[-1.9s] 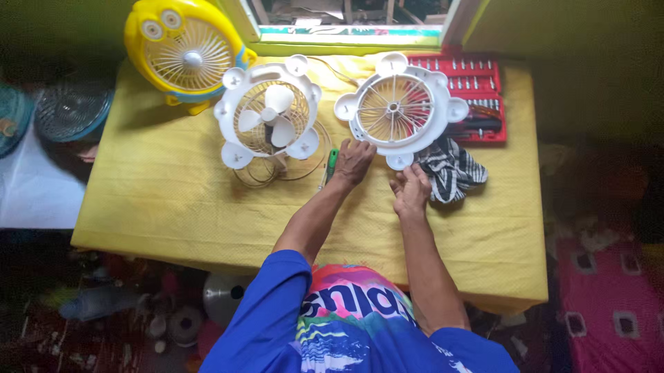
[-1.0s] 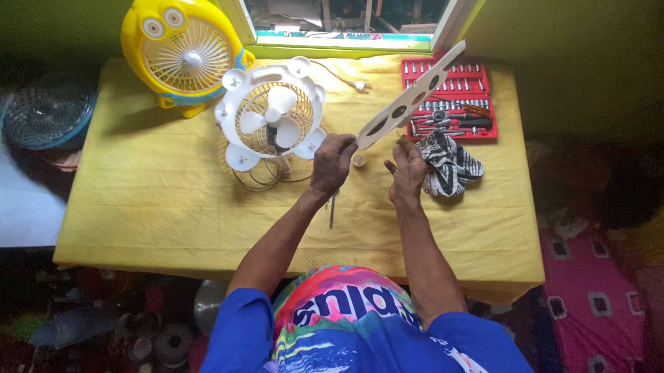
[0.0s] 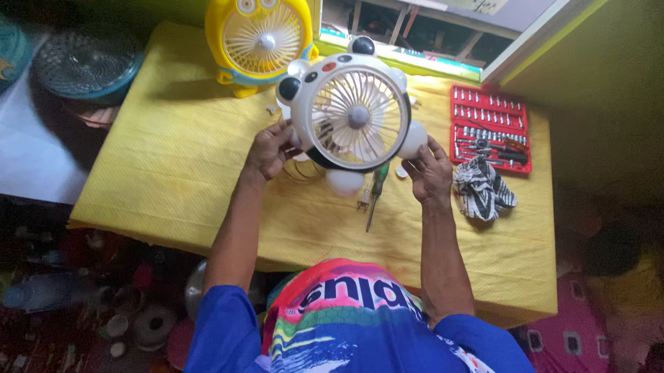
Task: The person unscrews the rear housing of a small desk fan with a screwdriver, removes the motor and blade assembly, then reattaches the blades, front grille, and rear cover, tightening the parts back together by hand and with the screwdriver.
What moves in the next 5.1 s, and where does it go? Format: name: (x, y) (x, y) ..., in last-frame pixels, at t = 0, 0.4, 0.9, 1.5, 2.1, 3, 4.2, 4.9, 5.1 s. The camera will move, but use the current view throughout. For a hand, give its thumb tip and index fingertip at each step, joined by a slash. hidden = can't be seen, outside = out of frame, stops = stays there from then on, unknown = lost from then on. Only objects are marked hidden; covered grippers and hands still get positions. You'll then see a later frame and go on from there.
panda-face front grille cover: (353, 114) (337, 95) (341, 81) (335, 89) (334, 96) (331, 103) (333, 98) stops
left hand: (290, 128)/(298, 121) (264, 92)/(274, 85) (259, 70)/(275, 66) (316, 148)/(294, 115) (316, 152)/(297, 122) (310, 158)/(286, 124) (306, 155)/(280, 126) (301, 147)/(278, 124) (312, 150)/(278, 120)
right hand: (423, 147)/(425, 137) (411, 135)/(406, 124) (408, 130)/(405, 114) (384, 131)/(386, 120) (377, 138)/(380, 128) (370, 149)/(384, 136) (362, 155)/(380, 134) (366, 151)/(382, 132) (372, 147)/(383, 133)

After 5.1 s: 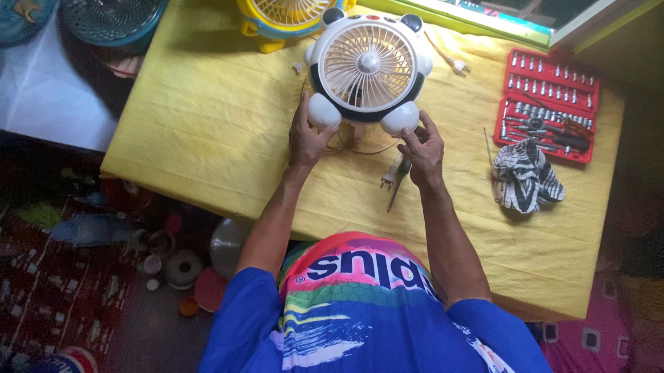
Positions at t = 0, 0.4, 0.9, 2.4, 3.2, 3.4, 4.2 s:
green-handled screwdriver: (402, 173) (402, 173) (402, 173) (452, 185) (498, 201) (497, 201) (515, 214)
small round white knob: (438, 153) (438, 153) (438, 153) (438, 153) (440, 176) (440, 181) (435, 191)
left hand: (338, 127)/(304, 91) (317, 97)/(301, 85) (308, 86)/(314, 84) (415, 184)/(419, 168) (440, 164)/(450, 146) (440, 187)/(447, 163) (327, 67)/(316, 64)
right hand: (405, 129)/(419, 113) (420, 112)/(427, 105) (425, 122)/(434, 114) (434, 178)/(443, 169) (460, 190)/(473, 177) (460, 184)/(476, 172) (430, 86)/(436, 80)

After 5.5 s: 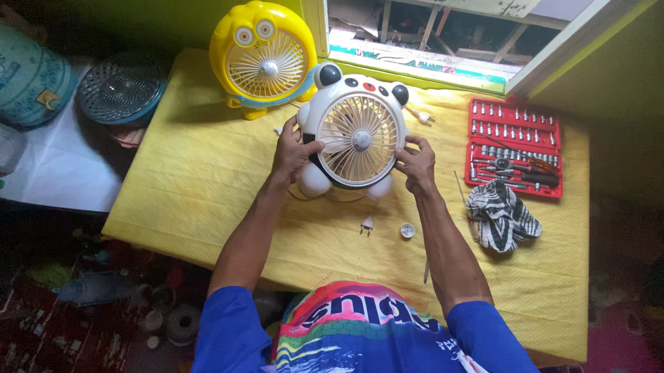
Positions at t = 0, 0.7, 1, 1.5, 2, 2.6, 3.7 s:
panda-face front grille cover: (356, 135) (384, 131) (396, 144) (384, 184) (389, 171) (392, 172) (383, 172)
white fan body with rear cage and blades: (353, 133) (358, 125) (378, 123) (374, 147) (378, 158) (384, 162) (374, 162)
small round white knob: (407, 231) (407, 231) (407, 231) (407, 231) (407, 231) (407, 231) (398, 217)
left hand: (322, 146)/(305, 116) (358, 165)/(346, 128) (364, 164)/(379, 149) (364, 197)/(382, 192) (375, 224)/(390, 214) (366, 219)/(363, 198) (388, 221)/(389, 212)
right hand: (396, 150)/(406, 139) (439, 114)/(402, 127) (462, 113)/(412, 122) (427, 157)/(417, 155) (425, 165)/(423, 157) (434, 161)/(441, 155) (395, 225)/(402, 209)

